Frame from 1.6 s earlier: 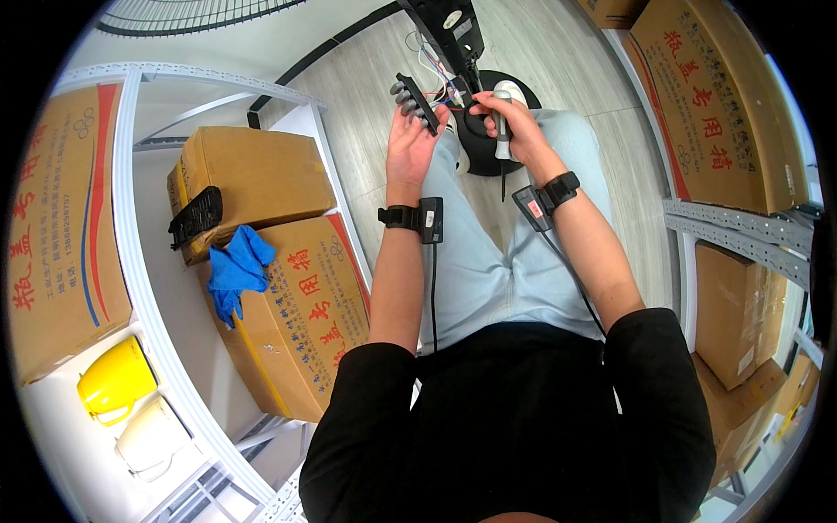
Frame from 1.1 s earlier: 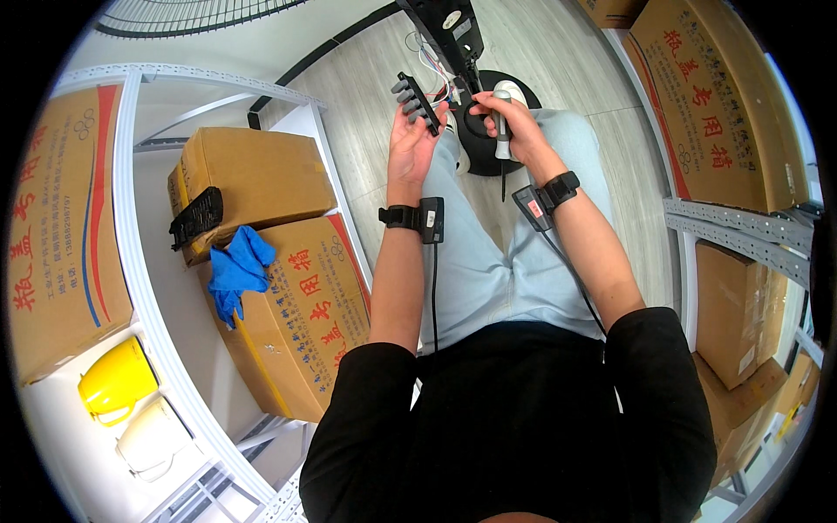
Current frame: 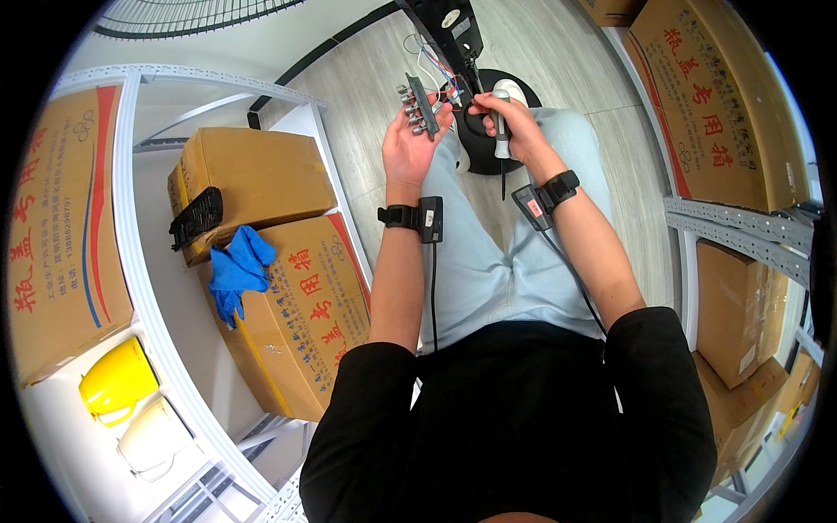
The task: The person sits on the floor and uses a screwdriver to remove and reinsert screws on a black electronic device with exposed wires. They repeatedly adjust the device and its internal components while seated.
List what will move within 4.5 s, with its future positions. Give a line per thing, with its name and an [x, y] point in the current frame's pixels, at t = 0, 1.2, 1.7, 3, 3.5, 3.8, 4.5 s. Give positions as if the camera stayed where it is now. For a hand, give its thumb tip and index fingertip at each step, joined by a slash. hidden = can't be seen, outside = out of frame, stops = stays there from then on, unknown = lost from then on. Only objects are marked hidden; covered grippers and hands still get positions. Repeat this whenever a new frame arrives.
black switch strip with grey push buttons: [418, 106] [419, 106] [419, 106] [463, 121] [464, 115] [464, 110] [466, 104]
left hand: [400, 114]/[419, 94] [399, 112]/[417, 96] [400, 112]/[417, 96] [461, 127]/[449, 97] stops

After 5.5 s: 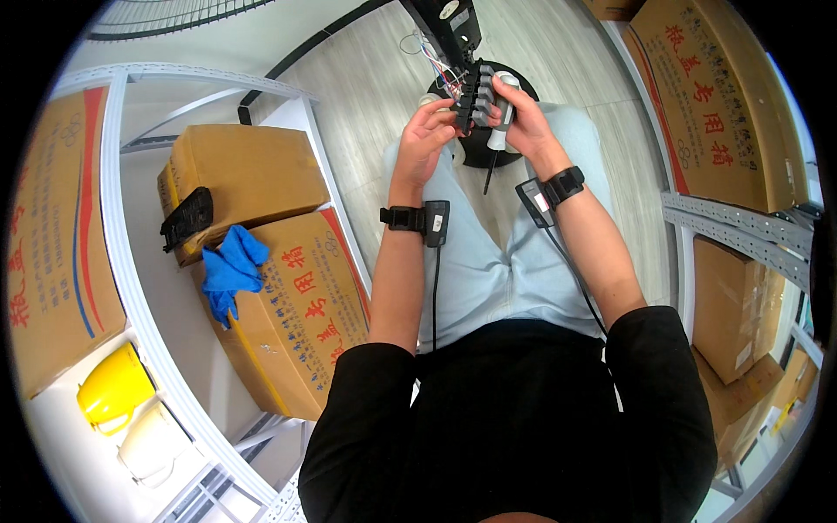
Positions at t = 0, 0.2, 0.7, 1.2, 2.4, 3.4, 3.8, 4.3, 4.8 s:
grey-handled screwdriver: [500, 129] [501, 131] [499, 130] [500, 129] [498, 125] [499, 129] [498, 130] [498, 131] [479, 112]
black switch strip with grey push buttons: [476, 97] [480, 97] [481, 101] [480, 102] [467, 102] [420, 107] [420, 107] [419, 102] [437, 97]
left hand: [450, 129]/[449, 99] [454, 127]/[455, 100] [457, 120]/[460, 98] [457, 118]/[461, 103] [457, 112]/[455, 93] [409, 115]/[427, 97] [408, 115]/[427, 93] [415, 110]/[417, 90] [439, 110]/[416, 86]
right hand: [497, 78]/[488, 89] [496, 75]/[480, 82] [496, 79]/[476, 83] [491, 82]/[476, 76] [472, 89]/[471, 73] [471, 94]/[465, 88] [470, 95]/[463, 91] [469, 96]/[463, 91] [450, 118]/[457, 103]

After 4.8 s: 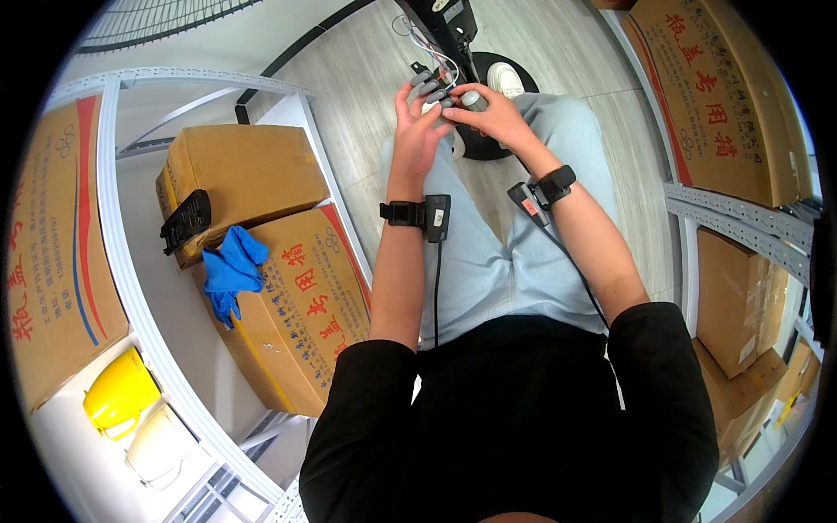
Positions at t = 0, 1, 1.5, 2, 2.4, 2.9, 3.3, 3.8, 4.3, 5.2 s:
grey-handled screwdriver: [476, 106] [495, 128] [494, 126] [492, 126] [492, 126] [492, 125] [490, 125] [490, 124] [491, 122] [504, 122]
black switch strip with grey push buttons: [433, 92] [447, 87] [458, 76] [457, 76] [457, 76] [455, 76] [455, 75] [454, 76] [461, 79] [477, 78]
left hand: [435, 105]/[412, 81] [442, 106]/[422, 79] [449, 109]/[441, 97] [452, 110]/[442, 100] [450, 111]/[441, 100] [452, 112]/[445, 101] [448, 109]/[438, 99] [448, 108]/[436, 97] [444, 104]/[442, 98] [412, 91]/[424, 78]
right hand: [446, 113]/[453, 97] [460, 94]/[457, 96] [472, 81]/[462, 87] [464, 90]/[458, 89] [462, 92]/[458, 90] [461, 91]/[456, 89] [461, 90]/[458, 89] [461, 90]/[461, 90] [467, 82]/[465, 89] [483, 80]/[484, 86]

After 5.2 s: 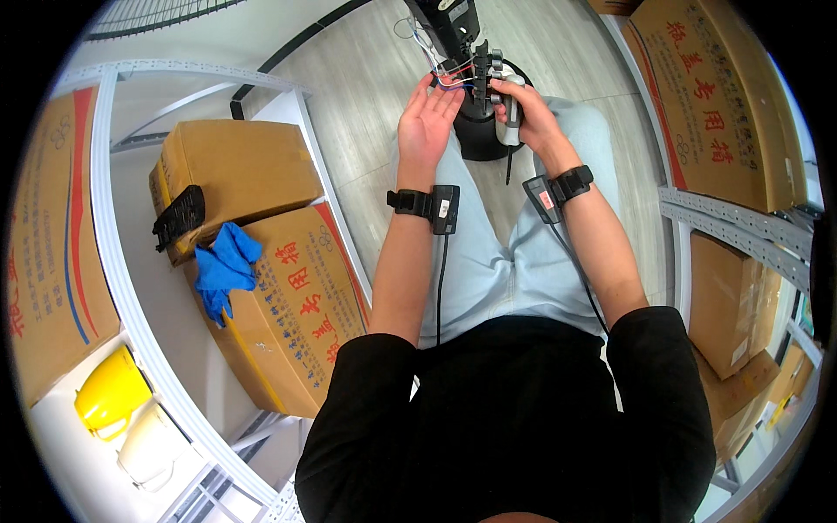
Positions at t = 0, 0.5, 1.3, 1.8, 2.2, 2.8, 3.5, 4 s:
grey-handled screwdriver: [511, 124] [511, 125] [495, 135] [498, 132] [506, 124] [505, 113] [499, 131] [493, 124]
black switch strip with grey push buttons: [487, 78] [483, 80] [452, 95] [447, 113] [447, 108] [463, 98] [451, 100] [448, 103]
black plastic control panel cover: [179, 216] [179, 216] [179, 216] [179, 216] [179, 216] [179, 216] [179, 215] [176, 199]
left hand: [419, 89]/[431, 76] [419, 88]/[432, 76] [428, 98]/[436, 81] [423, 98]/[432, 87] [422, 99]/[423, 90] [257, 176]/[283, 149] [198, 206]/[199, 194] [194, 204]/[195, 189]
right hand: [493, 81]/[493, 87] [487, 84]/[486, 88] [461, 103]/[460, 104] [480, 81]/[472, 78] [485, 83]/[486, 81] [482, 91]/[488, 86] [468, 100]/[473, 96] [463, 103]/[469, 99]

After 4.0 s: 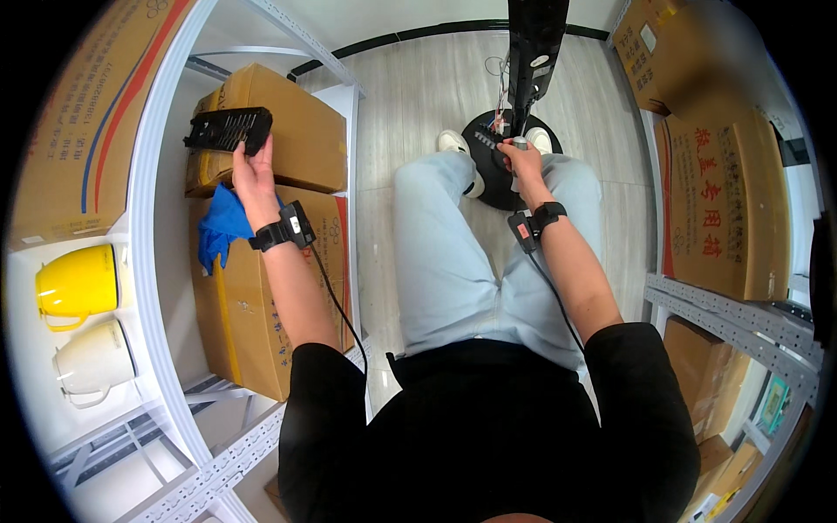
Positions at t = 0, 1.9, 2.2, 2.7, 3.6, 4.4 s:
grey-handled screwdriver: [518, 170] [525, 139] [518, 138] [517, 135] [498, 172] [479, 152]
black switch strip with grey push buttons: [488, 140] [478, 107] stops
black plastic control panel cover: [230, 129] [400, 105] [402, 104] [401, 101] [404, 103] [413, 107]
round white timer with red wires: hidden [502, 127] [506, 131] [502, 139] [455, 155] [443, 134]
left hand: [241, 143]/[246, 131] [439, 143]/[423, 123] [439, 144]/[422, 123] [440, 146]/[422, 122] [436, 149]/[414, 122] [451, 138]/[428, 122]
right hand: [498, 145]/[504, 143] [514, 141]/[521, 126] [504, 142]/[517, 121] [502, 136]/[507, 136] [471, 144]/[460, 138] [445, 130]/[449, 124]

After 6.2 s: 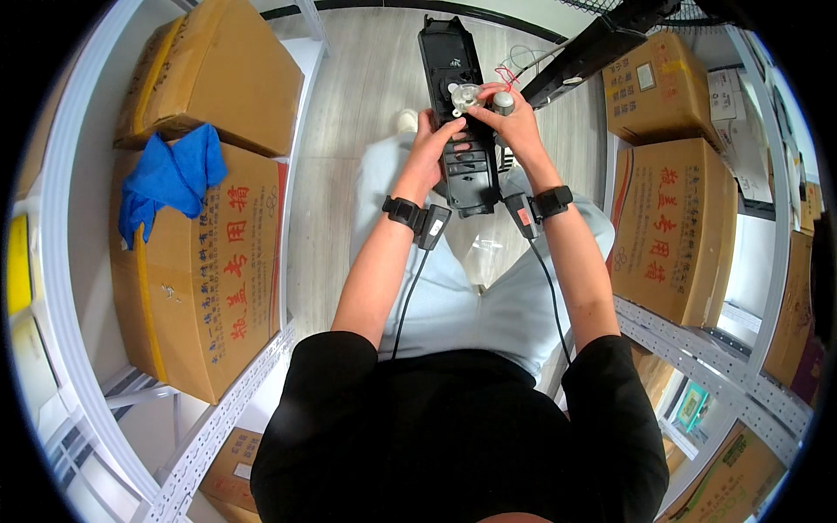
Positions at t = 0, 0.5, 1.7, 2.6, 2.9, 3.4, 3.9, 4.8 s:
grey-handled screwdriver: [502, 112] [506, 118] [505, 142] [509, 147] [531, 156] [602, 145] [552, 136] [539, 131]
black plastic control panel cover: [459, 119] [467, 136] [468, 142] [463, 141] [456, 137] [460, 141] [465, 154] [466, 156]
round white timer with red wires: [466, 98] [467, 102] [468, 116] [461, 116] [452, 113] [453, 116] [461, 121] [462, 124]
right hand: [471, 111]/[481, 99] [476, 116]/[484, 104] [478, 139]/[491, 118] [486, 148]/[508, 108] [523, 169]/[526, 144] [605, 138]/[611, 130] [547, 139]/[558, 125] [533, 135]/[543, 122]

